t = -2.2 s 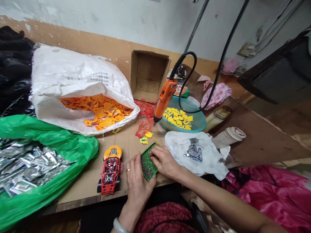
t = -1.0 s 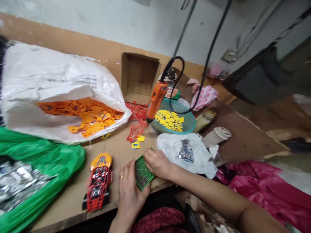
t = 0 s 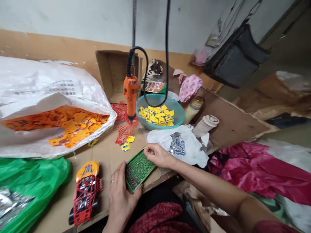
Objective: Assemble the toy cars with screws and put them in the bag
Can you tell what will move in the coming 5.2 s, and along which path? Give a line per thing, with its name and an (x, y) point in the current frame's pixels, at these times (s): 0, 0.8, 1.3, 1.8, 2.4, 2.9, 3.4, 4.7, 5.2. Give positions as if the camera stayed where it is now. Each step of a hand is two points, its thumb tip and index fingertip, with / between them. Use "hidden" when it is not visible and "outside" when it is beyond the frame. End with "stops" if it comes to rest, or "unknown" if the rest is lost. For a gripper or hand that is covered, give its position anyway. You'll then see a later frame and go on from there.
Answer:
red and orange toy car: (86, 193) (86, 193) (86, 193) (86, 192) (90, 191) (87, 207) (103, 211) (113, 216) (112, 214)
orange electric screwdriver: (131, 96) (131, 96) (131, 96) (131, 96) (131, 96) (131, 96) (131, 96) (148, 131) (142, 135)
right hand: (145, 155)/(145, 156) (157, 141)/(158, 143) (171, 88)/(173, 87) unknown

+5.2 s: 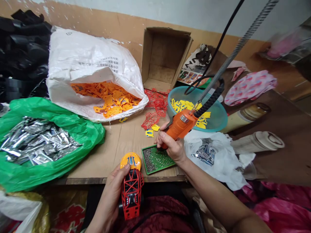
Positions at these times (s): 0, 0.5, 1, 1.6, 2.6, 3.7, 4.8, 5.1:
orange electric screwdriver: (179, 127) (179, 129) (189, 117) (171, 122) (171, 127) (175, 144) (186, 132) (200, 121)
left hand: (132, 162)/(133, 168) (133, 162)/(135, 166) (134, 161)/(135, 164) (132, 161)/(134, 163) (132, 161)/(134, 160) stops
right hand: (160, 132)/(161, 129) (159, 134)/(161, 131) (164, 124)/(161, 120) (148, 133)/(147, 127) (146, 141)/(144, 133) (140, 159)/(143, 150) (166, 136)/(167, 133) (172, 128)/(171, 124)

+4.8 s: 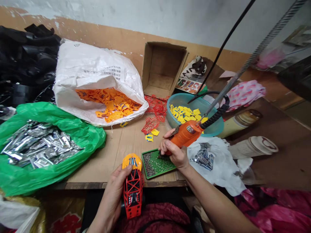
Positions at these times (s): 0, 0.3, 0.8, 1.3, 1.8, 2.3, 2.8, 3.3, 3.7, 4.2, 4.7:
red and orange toy car: (133, 185) (134, 187) (133, 190) (134, 189) (134, 189) (134, 185) (135, 184) (135, 185) (134, 187) (133, 187) (127, 180)
orange electric screwdriver: (184, 136) (195, 125) (168, 123) (170, 128) (175, 124) (191, 132) (188, 133) (190, 122) (162, 129) (163, 133) (168, 118)
left hand: (135, 164)/(136, 167) (135, 165)/(136, 165) (135, 167)/(136, 164) (135, 167)/(135, 163) (137, 166)/(135, 162) (137, 164)/(135, 161) (136, 164)/(135, 161) (137, 166)/(137, 163) (134, 168)/(135, 162) (136, 166)/(135, 164) (127, 161)/(130, 162)
right hand: (166, 140)/(166, 137) (171, 132)/(170, 129) (149, 133)/(148, 129) (147, 138)/(147, 133) (154, 134)/(153, 131) (172, 136)/(172, 133) (170, 137)/(170, 134) (168, 129)/(165, 125) (143, 138)/(143, 134) (141, 148)/(141, 140) (147, 125)/(148, 121)

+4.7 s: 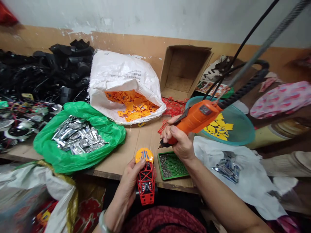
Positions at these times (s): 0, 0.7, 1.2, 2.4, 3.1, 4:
red and orange toy car: (145, 176) (146, 163) (145, 156) (142, 150) (144, 149) (146, 148)
orange electric screwdriver: (193, 120) (188, 95) stops
small yellow roof panel: hidden (169, 134) (154, 156) (154, 147) (155, 145) (156, 145)
left hand: (146, 158)/(147, 160) (146, 156)/(144, 148) (148, 152)/(142, 143) (151, 148)/(144, 143) (152, 148)/(147, 143) (153, 149)/(148, 146)
right hand: (169, 126)/(169, 122) (170, 138)/(168, 136) (154, 149)/(149, 149) (154, 147)/(150, 142) stops

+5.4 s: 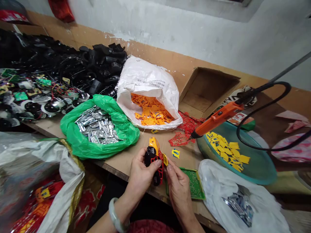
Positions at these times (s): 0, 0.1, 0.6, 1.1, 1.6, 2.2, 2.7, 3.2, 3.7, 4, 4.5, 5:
red and orange toy car: (155, 161) (155, 160) (158, 159) (158, 160) (155, 159) (156, 160) (153, 162) (153, 167) (155, 168) (158, 169) (158, 173) (160, 171)
orange electric screwdriver: (216, 119) (216, 119) (216, 119) (216, 119) (216, 119) (216, 119) (216, 119) (216, 119) (216, 119) (216, 119) (272, 149) (257, 162)
small yellow roof panel: (165, 160) (165, 160) (167, 161) (167, 160) (164, 158) (164, 158) (157, 162) (155, 169) (156, 166) (159, 169) stops
left hand: (163, 159)/(157, 153) (163, 159)/(157, 153) (164, 163)/(161, 154) (164, 162)/(161, 154) (162, 158)/(156, 149) (163, 160)/(157, 150) (161, 165)/(153, 152) (160, 170)/(155, 156) (163, 169)/(158, 158) (166, 170)/(160, 164) (167, 176)/(159, 166) (167, 172)/(160, 164)
right hand: (167, 164)/(163, 157) (167, 165)/(163, 157) (169, 166)/(165, 158) (168, 165)/(165, 157) (166, 160)/(161, 154) (164, 164)/(162, 156) (158, 172)/(157, 160) (159, 164)/(156, 156) (162, 166)/(159, 156) (216, 136)/(228, 131) (224, 149)/(225, 142) (211, 156)/(210, 155)

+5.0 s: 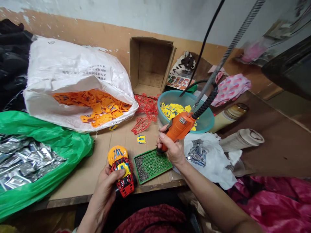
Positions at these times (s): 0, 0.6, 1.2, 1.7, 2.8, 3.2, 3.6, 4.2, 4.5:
orange electric screwdriver: (178, 129) (164, 125) (110, 131) (111, 136) (160, 131) (161, 131) hidden hidden hidden
right hand: (160, 133)/(161, 131) (162, 129)/(163, 126) (129, 135)/(129, 130) (122, 141)/(125, 135) (159, 132)/(161, 129) (157, 133)/(159, 129) (159, 129)/(161, 126) (135, 145)/(138, 139) (132, 147)/(135, 141)

